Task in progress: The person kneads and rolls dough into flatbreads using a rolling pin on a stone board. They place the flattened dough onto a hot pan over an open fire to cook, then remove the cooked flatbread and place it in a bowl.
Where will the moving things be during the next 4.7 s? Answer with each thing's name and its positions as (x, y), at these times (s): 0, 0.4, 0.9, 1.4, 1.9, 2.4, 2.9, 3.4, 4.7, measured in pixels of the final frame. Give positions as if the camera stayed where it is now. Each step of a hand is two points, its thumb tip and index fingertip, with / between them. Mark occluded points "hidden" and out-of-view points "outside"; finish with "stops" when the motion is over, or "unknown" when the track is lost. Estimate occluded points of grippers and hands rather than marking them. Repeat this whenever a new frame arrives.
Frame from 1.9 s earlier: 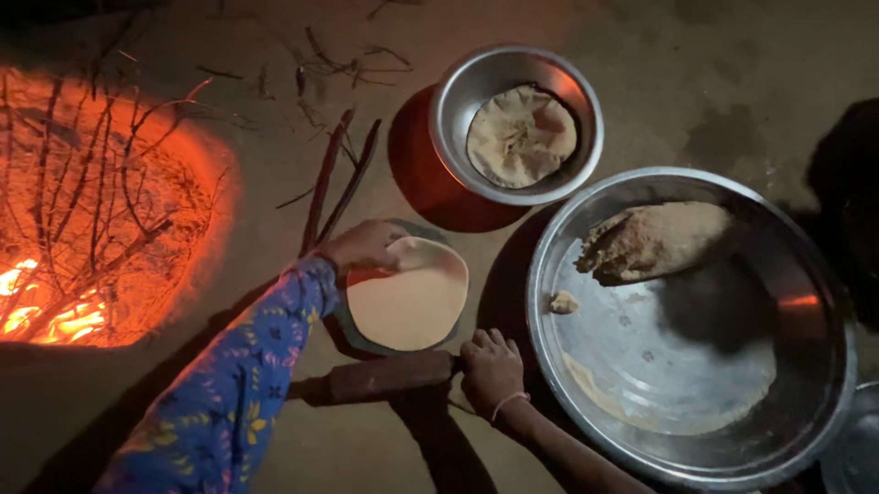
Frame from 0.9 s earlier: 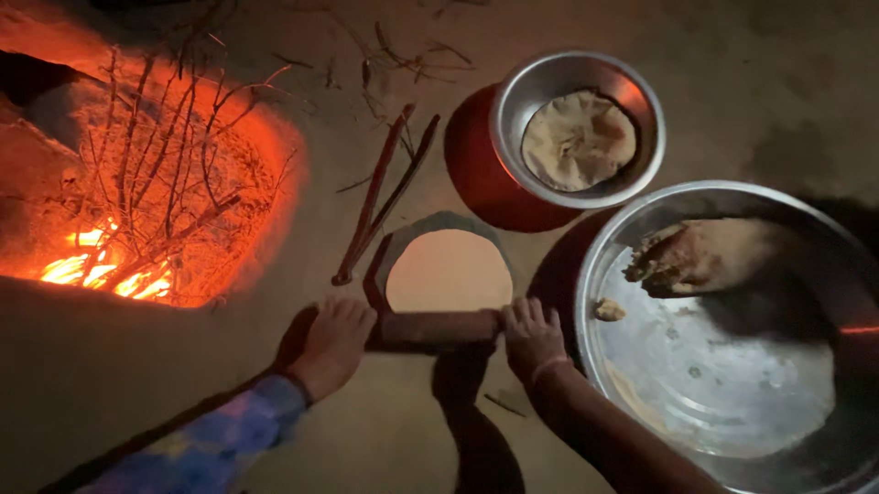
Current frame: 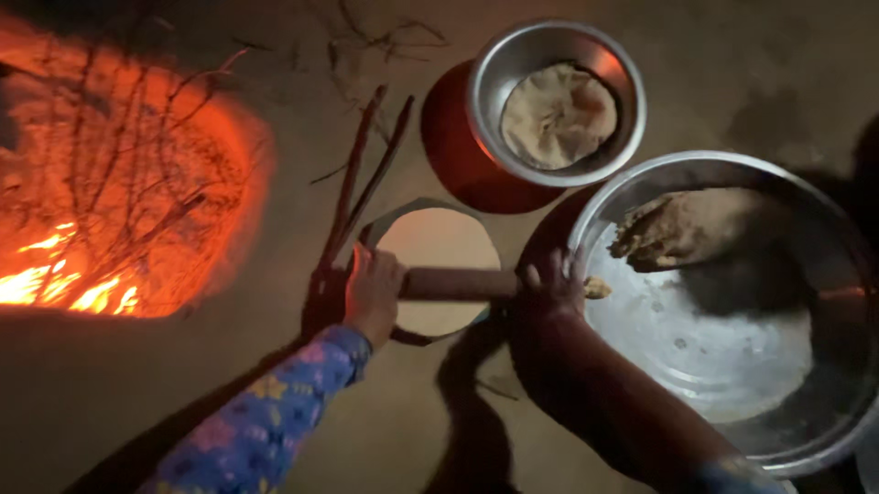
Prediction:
round rolled flatbread: (438, 270) (438, 270) (438, 270) (438, 270) (444, 275) (440, 276) (456, 276) (507, 264) (163, 150)
wooden rolling pin: (459, 285) (458, 293) (439, 244) (466, 303) (648, 281) (693, 315) stops
left hand: (382, 289)/(389, 260) (375, 293)/(382, 264) (365, 278)/(362, 245) (374, 287)/(369, 233) (400, 244)/(391, 234) (400, 253)/(386, 243) (434, 272)/(428, 259) (545, 294)/(544, 282) (140, 245)/(160, 168)
right hand: (518, 307)/(524, 270) (508, 301)/(514, 267) (499, 259)/(505, 227) (535, 311)/(535, 309) (605, 338)/(651, 319) (540, 310)/(556, 273) (530, 302)/(535, 279) (605, 235)/(580, 195) outside

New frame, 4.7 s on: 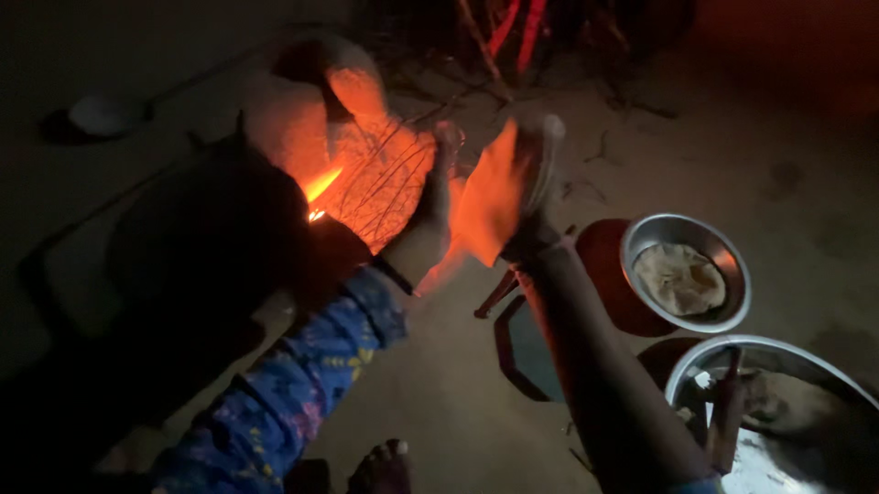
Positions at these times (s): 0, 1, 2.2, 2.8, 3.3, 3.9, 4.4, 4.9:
round rolled flatbread: (492, 195) (256, 234) (226, 227) (236, 232) (227, 228) (239, 232) (246, 232) (239, 235)
left hand: (463, 227)/(509, 202) (257, 171)/(240, 119) (262, 257)/(271, 247) (298, 244)/(267, 217) (281, 261)/(280, 210) (293, 248)/(259, 199) (324, 280)/(347, 273) (245, 237)/(215, 203)
right hand: (469, 165)/(482, 119) (403, 211)/(398, 206) (354, 254)/(354, 260) (366, 252)/(354, 265) (371, 250)/(360, 264) (374, 256)/(362, 269) (383, 257)/(367, 271) (382, 260)/(369, 274)

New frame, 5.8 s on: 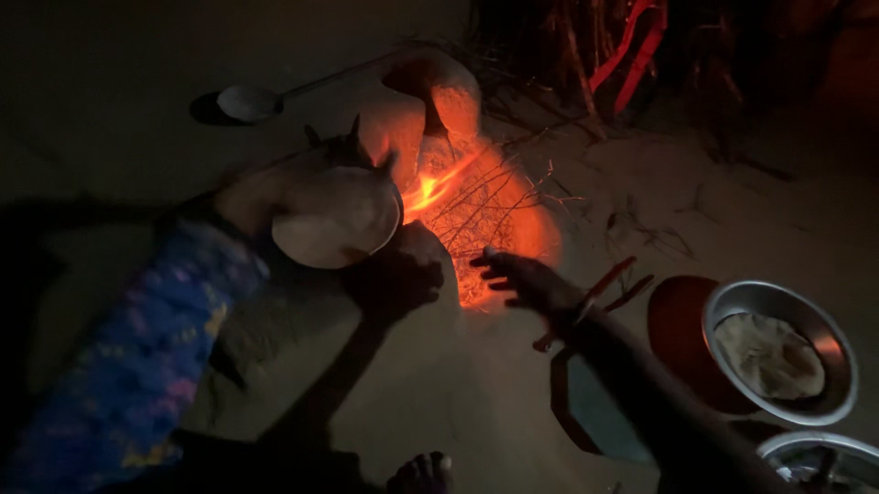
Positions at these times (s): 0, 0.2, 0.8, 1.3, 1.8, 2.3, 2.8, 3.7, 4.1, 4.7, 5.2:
wooden rolling pin: hidden hidden hidden hidden hidden (741, 479) (785, 453) (770, 432) stops
long metal tongs: (595, 302) (595, 302) (595, 302) (595, 302) (595, 302) (595, 302) (595, 302) (595, 302) (595, 302) (574, 283) (834, 414)
left hand: (324, 198)/(318, 197) (272, 193)/(316, 189) (290, 199)/(333, 187) (483, 267)/(500, 207) (702, 424)/(746, 393) (657, 488)/(648, 479) outside (736, 485)/(746, 485) (692, 433)/(707, 413) (532, 312)/(521, 305) (733, 434)/(733, 425)
right hand: (490, 248)/(475, 264) (535, 207)/(510, 224) (493, 251)/(471, 265) (555, 305)/(548, 309) (790, 433)/(795, 425) (711, 472)/(743, 480) (746, 447)/(741, 454) (773, 493)/(754, 485) (728, 460)/(712, 459) (646, 385)/(635, 392) (788, 409)/(746, 407)

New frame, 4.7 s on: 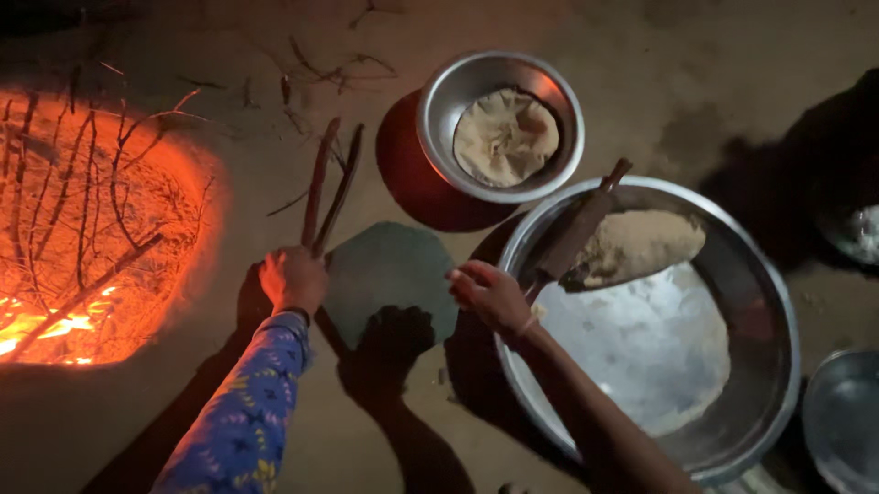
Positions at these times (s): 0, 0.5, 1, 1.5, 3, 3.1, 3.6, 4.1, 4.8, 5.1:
long metal tongs: (327, 206) (607, 207) (818, 285) (852, 311) (861, 308) (853, 312) (844, 304) (822, 287) (791, 273) (609, 256)
left hand: (319, 258)/(305, 257) (541, 280)/(540, 265) (747, 319)/(741, 303) (726, 332)/(726, 316) (706, 334)/(707, 327) (704, 335)/(704, 328) (702, 335)/(703, 330) (696, 336)/(697, 331) (684, 324)/(684, 319) (581, 283)/(584, 277)
right hand: (453, 273)/(452, 282) (580, 211)/(551, 228) (793, 280)/(766, 288) (840, 303)/(824, 311) (844, 297)/(842, 305) (835, 300)/(833, 313) (825, 290)/(827, 297) (804, 276)/(795, 286) (769, 268)/(753, 278) (606, 261)/(595, 272)

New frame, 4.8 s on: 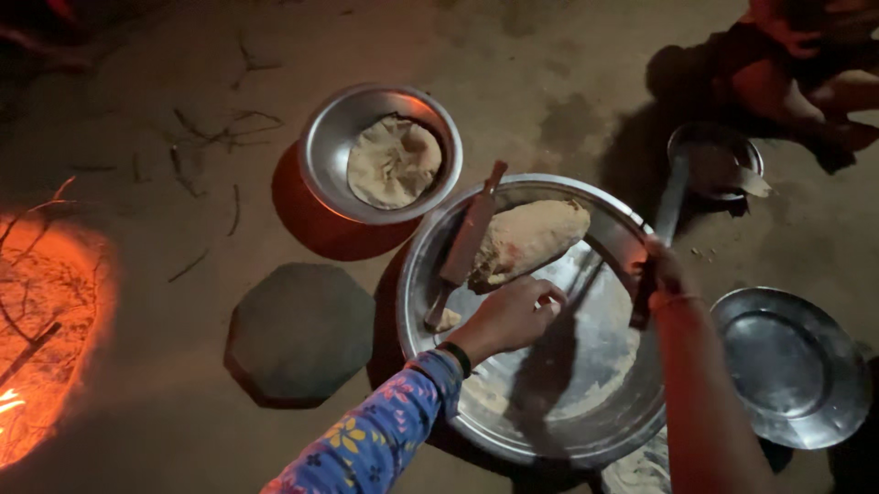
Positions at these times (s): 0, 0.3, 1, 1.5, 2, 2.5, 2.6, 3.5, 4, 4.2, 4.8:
long metal tongs: (662, 236) (488, 258) (290, 294) stops
left hand: (553, 308)/(557, 302) (456, 291)/(462, 284) (33, 425)/(47, 417) outside outside outside outside outside outside outside (35, 386)/(35, 293)
right hand: (644, 235)/(637, 247) (486, 264)/(483, 276) (162, 327)/(147, 292) outside outside outside outside outside outside outside (159, 400)/(166, 367)

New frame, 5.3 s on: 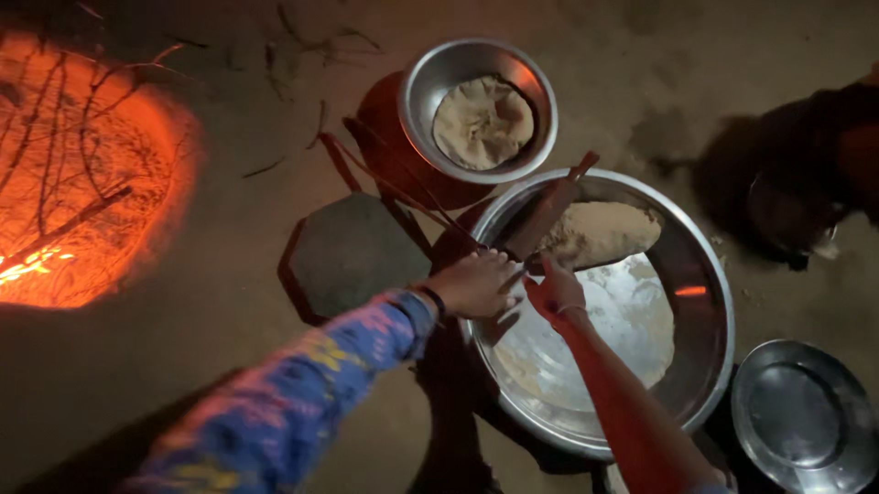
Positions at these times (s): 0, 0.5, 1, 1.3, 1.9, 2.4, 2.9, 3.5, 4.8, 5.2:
large oblong lump of dough: (599, 233) (599, 233) (591, 240) (592, 249) stops
fist-sized piece of dough: hidden hidden hidden (507, 303) (504, 324) (489, 311) (507, 332) (508, 330) (502, 342) (517, 354)
left hand: (507, 308)/(507, 271) (477, 290)/(493, 262) (483, 290)/(491, 269) (490, 290)/(488, 274) (484, 291)/(497, 261) (482, 286)/(499, 263) (477, 291)/(497, 269) (476, 298)/(499, 278) (467, 313)/(486, 309) (462, 317)/(484, 322)
right hand: (526, 281)/(541, 260) (518, 261)/(550, 224) (518, 266)/(520, 263) (511, 316)/(517, 301) (517, 350)/(513, 321) (503, 302)/(504, 296) (536, 309)/(533, 292) (512, 345)/(502, 331) (497, 363)/(493, 333) (523, 336)/(533, 332)

